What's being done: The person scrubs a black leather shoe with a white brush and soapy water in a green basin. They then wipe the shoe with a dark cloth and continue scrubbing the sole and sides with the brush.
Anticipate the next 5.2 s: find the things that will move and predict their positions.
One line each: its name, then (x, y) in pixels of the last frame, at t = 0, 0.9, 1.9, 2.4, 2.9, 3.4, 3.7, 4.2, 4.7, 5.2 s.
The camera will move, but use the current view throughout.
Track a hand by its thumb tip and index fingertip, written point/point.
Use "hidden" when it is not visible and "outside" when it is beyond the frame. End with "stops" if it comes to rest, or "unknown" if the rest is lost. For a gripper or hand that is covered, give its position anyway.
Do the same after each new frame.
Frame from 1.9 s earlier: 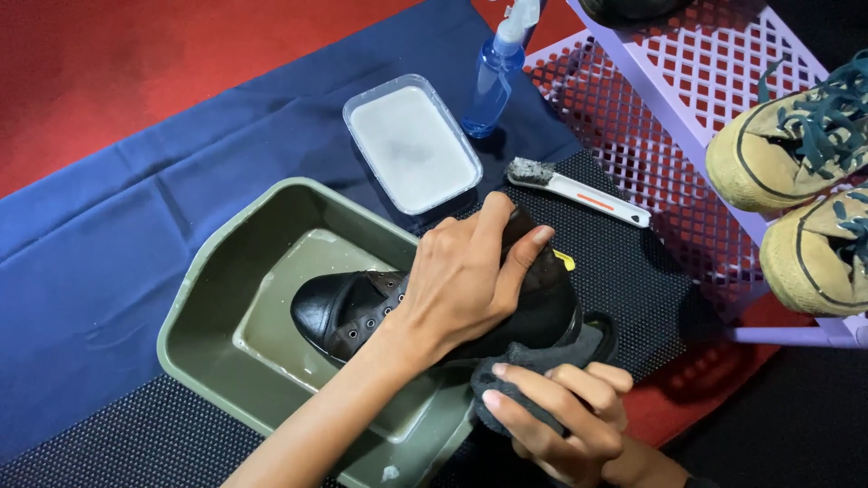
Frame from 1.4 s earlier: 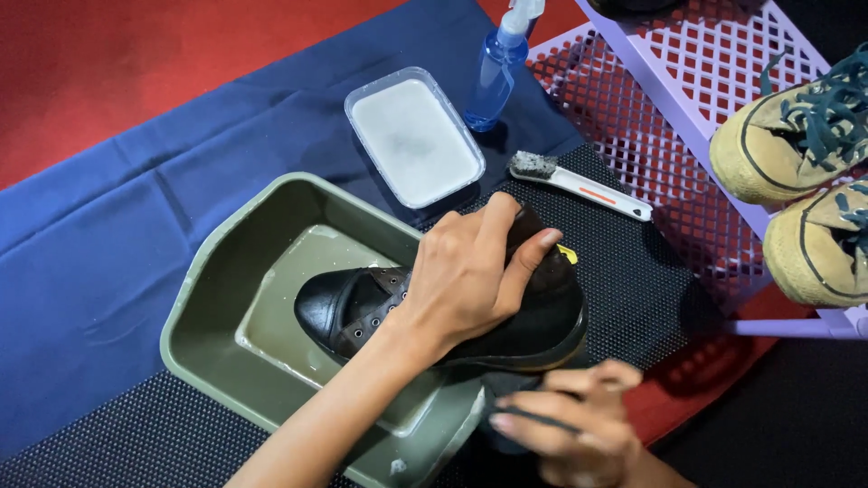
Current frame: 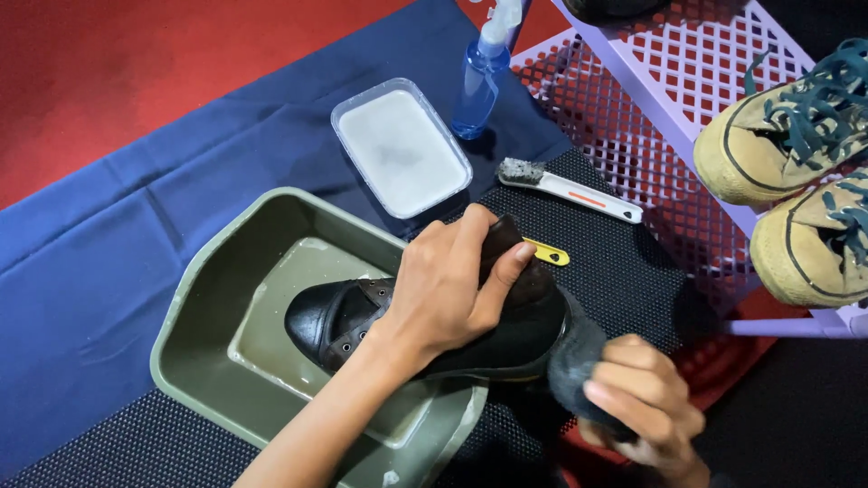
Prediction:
black leather boot: (434, 323) (435, 323) (400, 375) (381, 385) (367, 384) (330, 406) (318, 410) (304, 421) stops
dark grey and yellow cloth: (580, 363) (584, 305) (521, 353) (423, 357) (436, 408) (388, 379) (373, 412) (361, 431) (287, 463) (293, 460)
left hand: (522, 250)/(490, 241) (532, 274)/(493, 256) (356, 457)/(424, 460) (338, 482)/outside (325, 486)/outside outside outside outside outside outside
right hand: (587, 420)/(586, 386) (588, 319)/(575, 306) (568, 441)/(523, 422) (453, 356)/(427, 354) (492, 484)/(468, 470) (367, 337)/(359, 331) (376, 369)/(364, 376) (350, 371)/(333, 385) (353, 474)/(355, 460) (379, 453)/(367, 439)

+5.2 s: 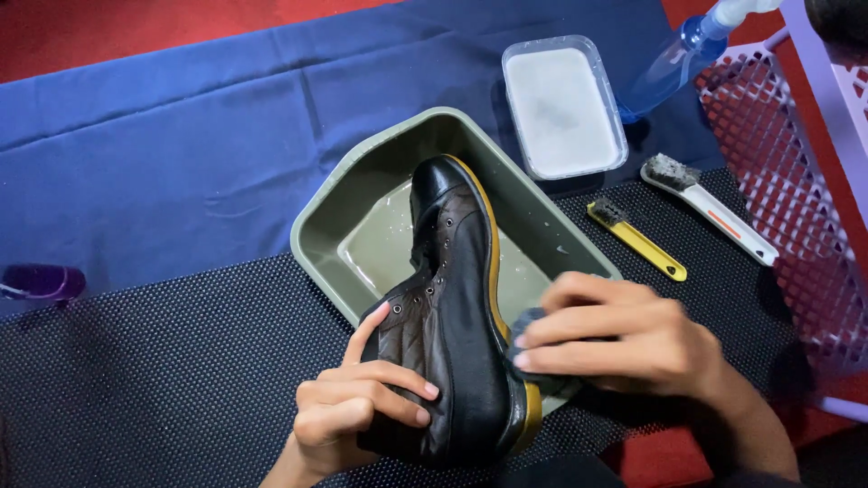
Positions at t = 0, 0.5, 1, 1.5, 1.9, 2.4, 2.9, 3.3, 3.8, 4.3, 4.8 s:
black leather boot: (454, 323) (452, 312) (460, 310) (514, 280) (520, 281) (478, 276) (452, 272) (446, 266) (447, 254) stops
dark grey and yellow cloth: (532, 347) (555, 394) (726, 384) (649, 374) (649, 374) (649, 374) (649, 374) (649, 374) (634, 329) (617, 222) (546, 286)
green plastic basin: (457, 264) (457, 264) (457, 264) (457, 264) (459, 279) (429, 327) (422, 343) stops
left hand: (394, 411)/(366, 441) (414, 406)/(376, 438) (402, 408)/(383, 420) (528, 329)/(541, 347) (361, 192)/(328, 146) (285, 326)/(266, 341) (406, 274)/(389, 212) (436, 229)/(418, 212) (433, 208)/(419, 190) (436, 212)/(417, 196) (436, 214)/(416, 197)
right hand: (568, 377)/(527, 363) outside/(485, 480) (793, 385)/(812, 370) (556, 421)/(608, 272) (564, 334)/(589, 280) (569, 255)/(568, 191) (519, 218)/(488, 174) (621, 143)/(553, 116) (605, 333)/(638, 276) (644, 227)/(631, 193) (546, 364)/(506, 315)

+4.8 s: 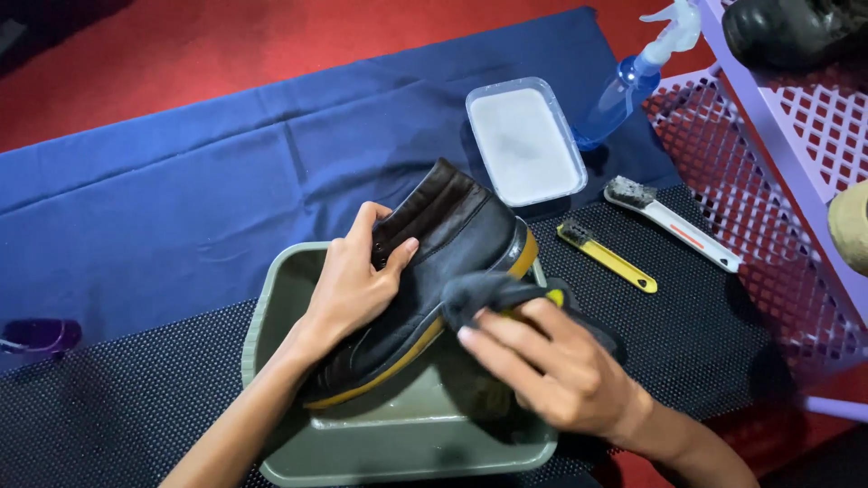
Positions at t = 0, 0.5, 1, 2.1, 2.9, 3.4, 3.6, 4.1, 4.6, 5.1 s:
black leather boot: (423, 285) (424, 284) (422, 287) (394, 281) stops
dark grey and yellow cloth: (509, 301) (600, 291) (486, 354) (608, 336) stops
small yellow brush: (608, 258) (608, 258) (608, 258) (602, 266) (574, 185) (577, 182) (582, 174) (584, 174) (604, 163) (590, 185)
left hand: (412, 243)/(393, 229) (409, 243)/(393, 234) (409, 245)/(392, 235) (361, 242)/(350, 234) (359, 246)/(349, 239) (359, 246)/(346, 237) (360, 246)/(342, 234) (355, 244)/(338, 196) (362, 250)/(376, 218) (375, 264)/(376, 219)
right hand: (509, 371)/(473, 330) (636, 312)/(625, 298) (528, 403)/(484, 380) (594, 264)/(597, 249) (568, 189)/(567, 175) (590, 187)/(578, 166) (592, 178)/(586, 157) (598, 179)/(587, 156) (601, 170)/(609, 145) (599, 184)/(596, 163)

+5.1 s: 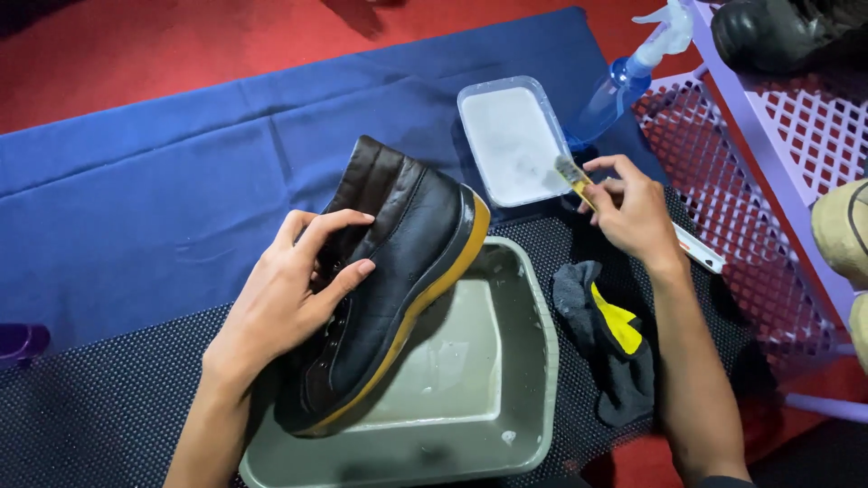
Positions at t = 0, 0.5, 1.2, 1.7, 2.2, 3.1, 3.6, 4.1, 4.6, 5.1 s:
small yellow brush: (586, 190) (586, 206) (570, 288) stops
white scrubbing brush: (689, 244) (689, 244) (660, 219) (484, 285) (308, 301) (386, 292) (360, 302) (383, 312) (362, 324) (355, 323)
left hand: (366, 269)/(367, 222) (367, 271)/(367, 221) (401, 389)/(368, 216) (389, 379)/(367, 220) (383, 402)/(365, 220) stops
right hand: (591, 188)/(588, 167) (590, 201)/(589, 203) (650, 224)/(655, 206) (553, 284)/(563, 242) (419, 329)/(441, 271) (406, 362)/(419, 306) (406, 354)/(423, 305) (404, 353)/(422, 309) (408, 347)/(424, 297) (406, 338)/(427, 291)

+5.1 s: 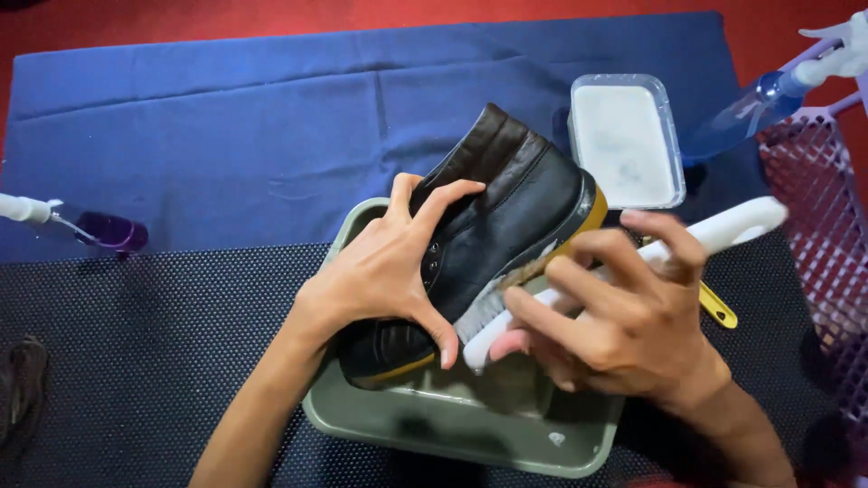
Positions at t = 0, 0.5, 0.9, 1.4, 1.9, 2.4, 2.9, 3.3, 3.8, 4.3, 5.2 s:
white scrubbing brush: (621, 275) (629, 271) (683, 229) (675, 237) (671, 260) (664, 272) (667, 266) (681, 236) (660, 254) (639, 274) (707, 236)
right hand: (508, 314)/(534, 272) (514, 316)/(538, 267) (544, 288)/(558, 253) (522, 312)/(549, 272) (526, 304)/(546, 273) (527, 311)/(548, 267) (527, 310)/(550, 268) (528, 305)/(546, 273) (511, 324)/(537, 280) (502, 329)/(532, 281) (546, 291)/(570, 253)

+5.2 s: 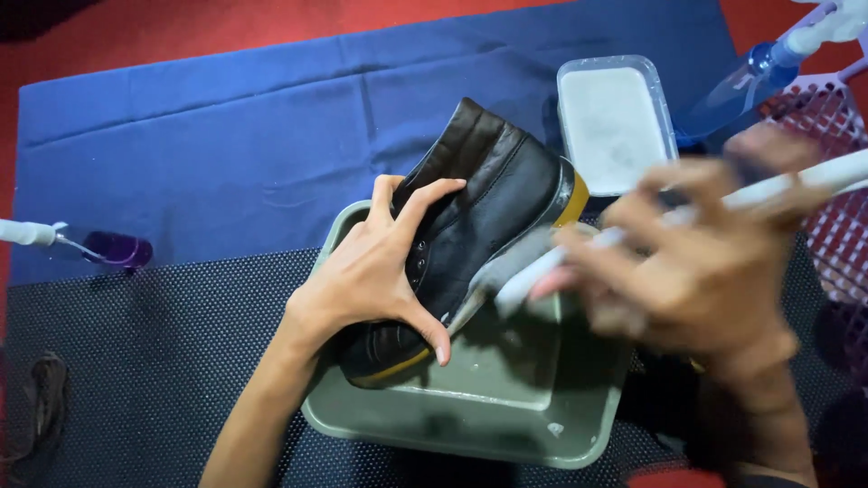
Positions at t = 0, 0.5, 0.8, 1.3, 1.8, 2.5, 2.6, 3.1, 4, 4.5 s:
white scrubbing brush: (681, 222) (671, 238) (679, 224) (654, 250) (649, 246) (649, 225) (638, 244) (646, 236) (635, 259) (660, 252)
right hand: (523, 285)/(548, 246) (524, 279)/(551, 246) (529, 273)/(562, 242) (510, 298)/(533, 263) (512, 294)/(543, 250) (540, 265)/(572, 218) (518, 278)/(549, 242) (525, 269)/(591, 251) (517, 279)/(555, 245) (531, 265)/(599, 251)

